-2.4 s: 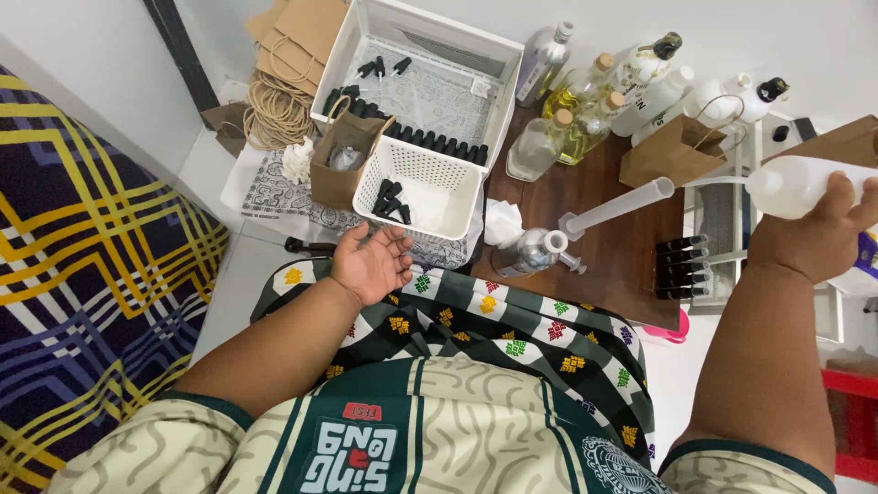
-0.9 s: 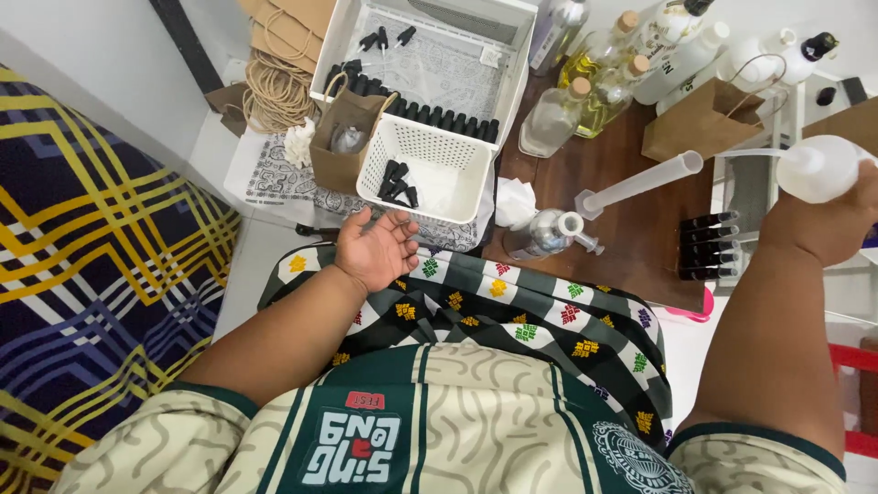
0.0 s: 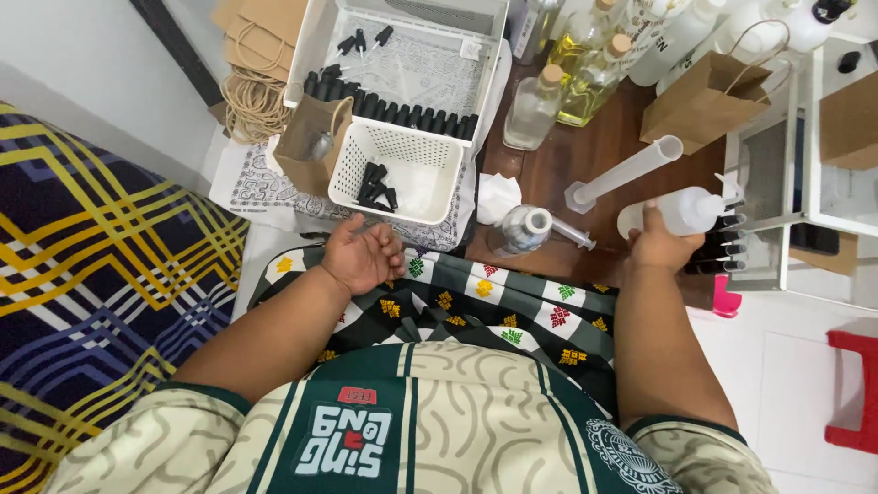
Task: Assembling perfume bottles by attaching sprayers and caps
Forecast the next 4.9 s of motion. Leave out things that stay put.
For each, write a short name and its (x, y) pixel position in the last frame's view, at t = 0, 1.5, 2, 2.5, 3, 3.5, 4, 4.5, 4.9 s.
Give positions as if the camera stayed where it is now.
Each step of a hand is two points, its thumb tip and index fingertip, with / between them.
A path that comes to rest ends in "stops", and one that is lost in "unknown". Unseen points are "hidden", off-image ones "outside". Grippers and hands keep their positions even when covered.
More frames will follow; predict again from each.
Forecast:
white plastic squeeze wash bottle: (672, 214) (676, 177) (676, 176) (675, 177) (658, 186) stops
translucent plastic measuring cylinder: (626, 172) (626, 172) (626, 172) (626, 172) (626, 172) (612, 175) (646, 191) (673, 222) (641, 247)
small black perfume bottle: hidden hidden hidden hidden (443, 95) (343, 171) (317, 241) (378, 280) (479, 367)
left hand: (358, 214)/(383, 243) (446, 143)/(438, 145) (444, 147)/(442, 150) (453, 142)/(443, 145) (450, 116)/(443, 113) (341, 176)/(356, 162) (299, 203)/(348, 210) (378, 268)/(409, 252) (478, 352)/(511, 333)
right hand: (651, 203)/(698, 214) (618, 204)/(647, 188) (618, 206)/(648, 192) (619, 206)/(649, 195) (642, 194)/(690, 185) (627, 165)/(675, 143) (681, 184)/(696, 172) (743, 212)/(759, 187) (677, 280)/(690, 215)

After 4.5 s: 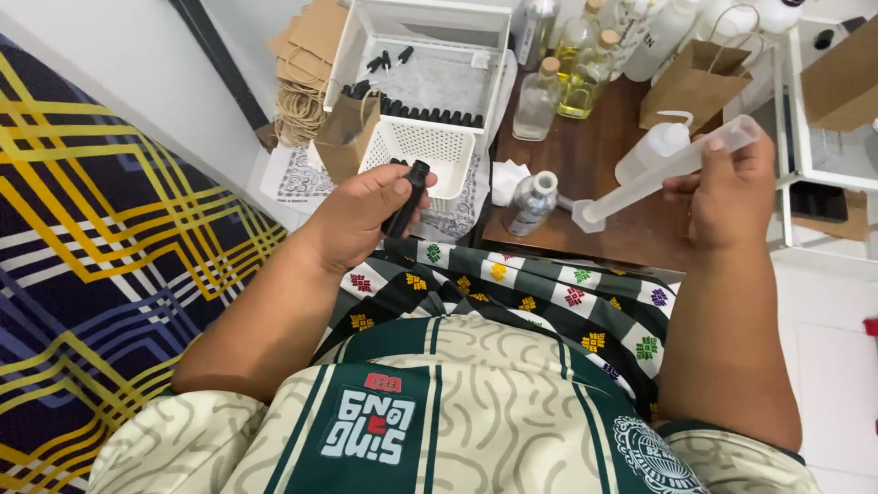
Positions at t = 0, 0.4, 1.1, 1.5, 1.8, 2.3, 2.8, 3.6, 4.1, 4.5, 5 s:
translucent plastic measuring cylinder: (664, 172) (631, 175) (586, 185) (603, 167) (607, 164) (608, 160) (609, 158) (613, 155) stops
small black perfume bottle: (407, 199) (491, 249) (525, 281) (523, 282) (523, 284) (521, 285) stops
left hand: (407, 182)/(431, 180) (489, 233)/(515, 221) (532, 271)/(552, 249) (529, 271)/(552, 252) (531, 274)/(553, 257) (528, 277)/(549, 264) (526, 277)/(545, 272) stops
right hand: (717, 142)/(730, 122) (653, 178)/(658, 125) (571, 253)/(568, 198) (558, 257)/(556, 213) (558, 260)/(553, 219) (553, 266)/(549, 223) (551, 267)/(546, 226) (549, 272)/(544, 232) stops

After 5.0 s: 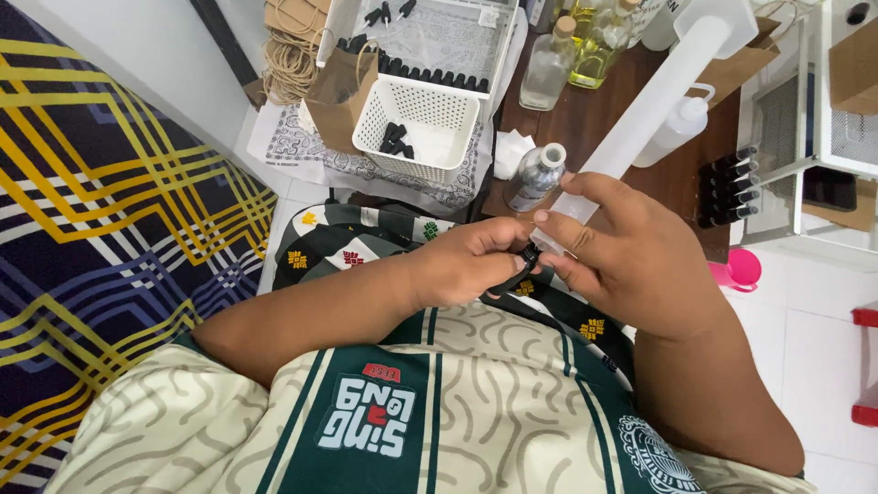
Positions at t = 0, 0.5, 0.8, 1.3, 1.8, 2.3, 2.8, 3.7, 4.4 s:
translucent plastic measuring cylinder: (634, 123) (640, 116) (638, 104) (634, 104) (648, 71) (655, 65) (633, 78) (630, 153) (628, 138)
small black perfume bottle: (513, 270) (512, 270) (507, 272) (503, 273) (500, 272) (502, 270) (506, 254) (512, 226) (543, 177)
left hand: (523, 261)/(544, 258) (521, 261)/(550, 251) (518, 259)/(537, 254) (517, 255)/(541, 242) (515, 254)/(543, 236) (515, 252)/(543, 234) (498, 246)/(524, 231) (512, 221)/(531, 207) (540, 177)/(553, 158)
right hand: (547, 259)/(542, 216) (543, 258)/(540, 217) (538, 256)/(523, 234) (535, 259)/(519, 245) (537, 255)/(519, 242) (535, 247)/(519, 238) (531, 247)/(516, 233) (621, 162)/(652, 138) (610, 153)/(623, 140)

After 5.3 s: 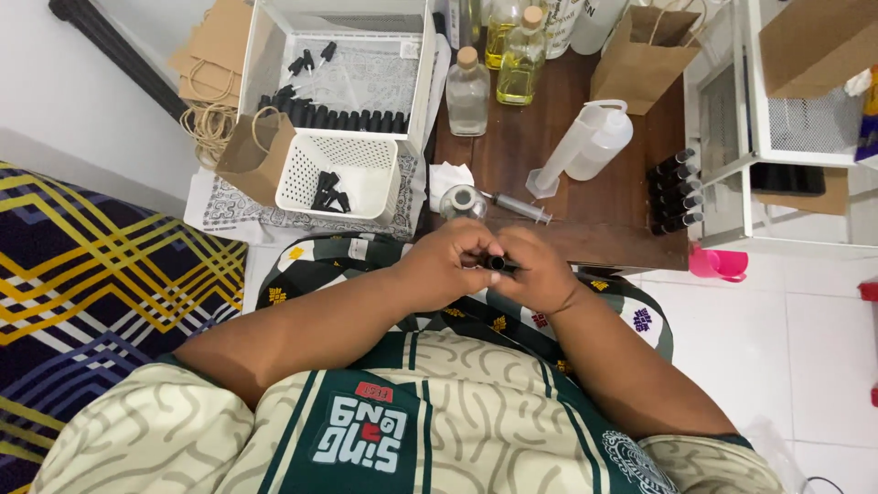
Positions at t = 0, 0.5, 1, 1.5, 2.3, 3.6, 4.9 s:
small black perfume bottle: (501, 263) (543, 229) (547, 238) (545, 239) (545, 239) (538, 233) hidden
left hand: (500, 276)/(496, 252) (377, 200)/(371, 186) (350, 207)/(352, 197) (363, 214)/(359, 199) (344, 185)/(349, 170) (336, 165)/(346, 167) (450, 277)/(461, 268)
right hand: (481, 274)/(487, 244) (527, 239)/(533, 220) (535, 247)/(542, 228) (532, 243)/(541, 224) (533, 246)/(541, 230) (524, 248)/(547, 221) (489, 268)/(479, 260)

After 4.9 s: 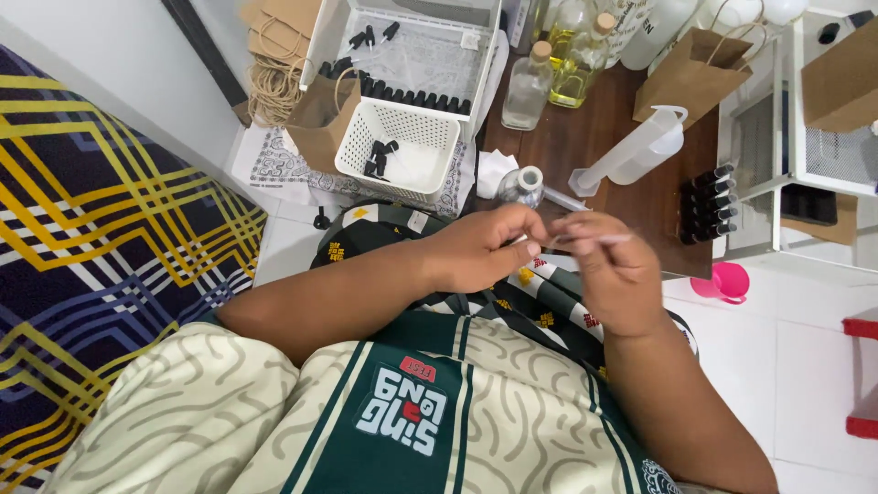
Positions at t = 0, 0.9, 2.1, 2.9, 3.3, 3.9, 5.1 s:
small black perfume bottle: hidden (572, 216) (572, 216) (572, 216) (572, 216) (575, 212) (538, 220)
black sprayer with white dip tube: (527, 243) (510, 241) (507, 248) (508, 246) (473, 200) (470, 185) (470, 189)
left hand: (535, 243)/(540, 238) (519, 243)/(536, 239) (517, 247)/(532, 252) (520, 253)/(529, 252) (487, 214)/(502, 183) (484, 193)/(494, 179) (486, 195)/(500, 187)
right hand: (575, 238)/(566, 230) (554, 246)/(550, 242) (548, 251)/(545, 259) (553, 245)/(535, 240) (582, 231)/(608, 213) (569, 221)/(578, 211) (526, 241)/(543, 223)

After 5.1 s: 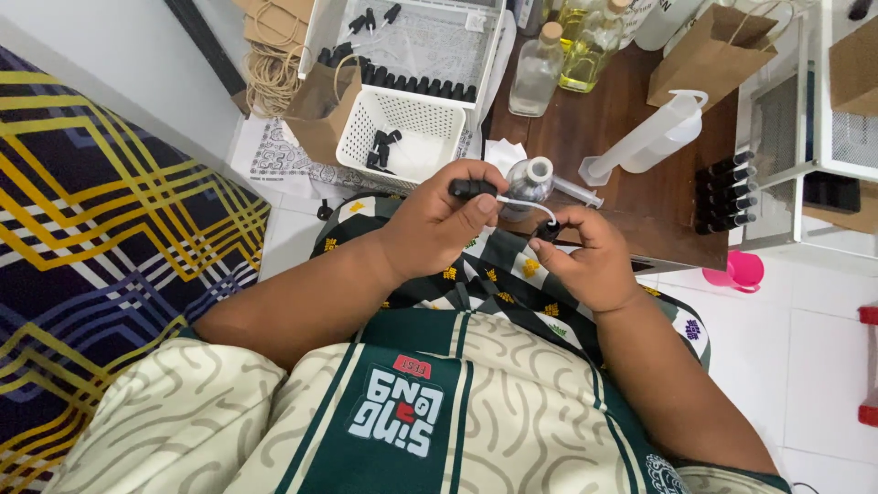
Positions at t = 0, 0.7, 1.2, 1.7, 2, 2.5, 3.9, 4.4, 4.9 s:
small black perfume bottle: (546, 235) (535, 243) (533, 249) (536, 257) (544, 248) (542, 245) (535, 256) (537, 256) (543, 254)
black sprayer with white dip tube: (473, 189) (514, 223) (518, 232) (520, 221) (523, 222) (519, 220) (515, 215) (517, 216) (506, 224)
left hand: (490, 196)/(505, 186) (521, 237)/(528, 205) (529, 248)/(535, 226) (527, 238)/(536, 215) (528, 237)/(540, 217) (524, 236)/(537, 214) (512, 222)/(525, 214) (519, 223)/(534, 213) (531, 220)/(510, 231)
right hand: (532, 239)/(550, 220) (527, 247)/(521, 222) (534, 256)/(539, 232) (547, 241)/(533, 220) (526, 255)/(551, 230) (527, 255)/(539, 232) (538, 237)/(519, 236) (541, 238)/(521, 238) (515, 255)/(540, 233)

